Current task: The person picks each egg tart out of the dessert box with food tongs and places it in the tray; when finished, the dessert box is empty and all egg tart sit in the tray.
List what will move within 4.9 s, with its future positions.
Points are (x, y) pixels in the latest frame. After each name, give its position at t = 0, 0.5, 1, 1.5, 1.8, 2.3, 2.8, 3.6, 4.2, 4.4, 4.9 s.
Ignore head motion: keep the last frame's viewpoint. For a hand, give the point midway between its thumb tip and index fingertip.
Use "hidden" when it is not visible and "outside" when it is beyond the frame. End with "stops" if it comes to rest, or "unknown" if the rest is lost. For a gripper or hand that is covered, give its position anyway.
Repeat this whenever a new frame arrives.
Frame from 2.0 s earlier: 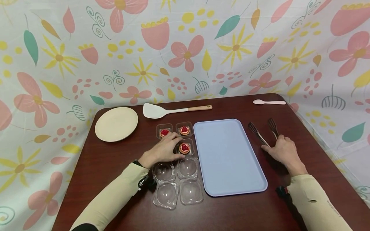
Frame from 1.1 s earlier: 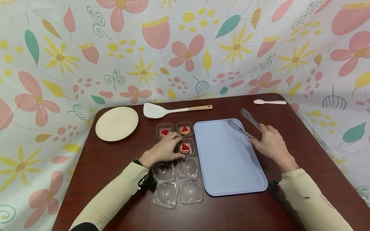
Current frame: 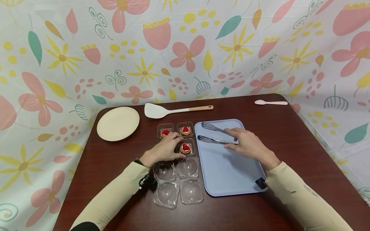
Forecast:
grey metal food tongs: (225, 137) (217, 142) (209, 144) (207, 145) (206, 145) (204, 145) (203, 145) (202, 145) (205, 144) (206, 144) (211, 142)
right hand: (230, 138) (221, 142) (215, 145) (213, 146) (211, 145) (208, 146) (207, 146) (207, 146) (209, 145) (210, 145) (214, 142)

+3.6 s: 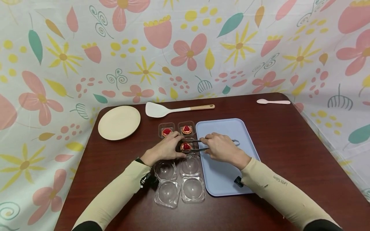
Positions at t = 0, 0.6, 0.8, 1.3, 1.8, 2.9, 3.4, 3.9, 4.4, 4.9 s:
grey metal food tongs: (204, 144) (206, 144) (207, 144) (212, 142) (219, 137) (234, 136) (237, 138) (237, 138) (236, 136) (230, 133)
egg tart with red topping: (187, 147) (187, 146) (189, 145) (191, 142) (197, 137) (214, 133) (217, 134) stops
right hand: (209, 146) (210, 145) (212, 144) (215, 142) (222, 138) (238, 137) (240, 139) (241, 138) (240, 136) (233, 133)

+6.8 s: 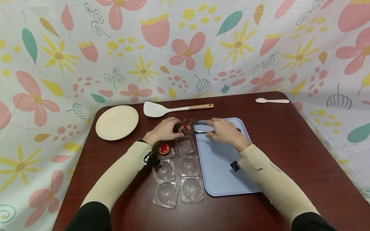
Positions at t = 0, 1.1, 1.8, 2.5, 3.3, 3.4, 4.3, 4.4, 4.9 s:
grey metal food tongs: (207, 128) (204, 127) (204, 128) (206, 127) (213, 125) (214, 125) (226, 126) (228, 126) (236, 127)
egg tart with red topping: (185, 129) (185, 128) (187, 129) (188, 127) (193, 125) (194, 125) (205, 121) (207, 121) (214, 121)
right hand: (211, 128) (207, 127) (207, 129) (209, 128) (215, 126) (216, 126) (228, 125) (230, 125) (237, 127)

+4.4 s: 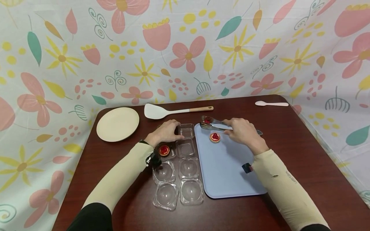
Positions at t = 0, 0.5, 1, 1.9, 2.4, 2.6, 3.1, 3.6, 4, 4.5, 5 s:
grey metal food tongs: (227, 128) (235, 129) (240, 129) (246, 133) (247, 135) (248, 135) (248, 136) (247, 135) (245, 133) (240, 130) (231, 130)
egg tart with red topping: (206, 123) (214, 123) (219, 123) (224, 128) (225, 129) (225, 129) (223, 132) stops
right hand: (229, 127) (237, 129) (242, 129) (249, 134) (250, 136) (251, 136) (251, 136) (250, 135) (248, 132) (242, 130) (233, 130)

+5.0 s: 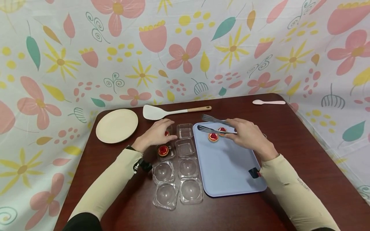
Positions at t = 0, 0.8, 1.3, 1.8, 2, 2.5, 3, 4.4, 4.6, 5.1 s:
grey metal food tongs: (228, 129) (207, 134) (196, 139) (189, 143) (188, 143) (186, 143) (185, 143) (183, 145) (183, 145) (187, 143)
left hand: (182, 129) (176, 139) (173, 145) (172, 147) (171, 148) stops
right hand: (230, 129) (209, 134) (198, 140) (193, 143) (191, 144) stops

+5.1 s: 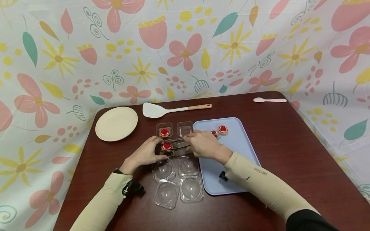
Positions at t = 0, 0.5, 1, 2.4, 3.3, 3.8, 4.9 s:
grey metal food tongs: (187, 142) (194, 140) (201, 138) (224, 139) (235, 145) (241, 147) (241, 151)
egg tart with red topping: (167, 147) (171, 143) (178, 139) (199, 137) (211, 140) (215, 142) (216, 148)
right hand: (191, 144) (196, 142) (204, 139) (226, 139) (238, 145) (242, 148) (243, 151)

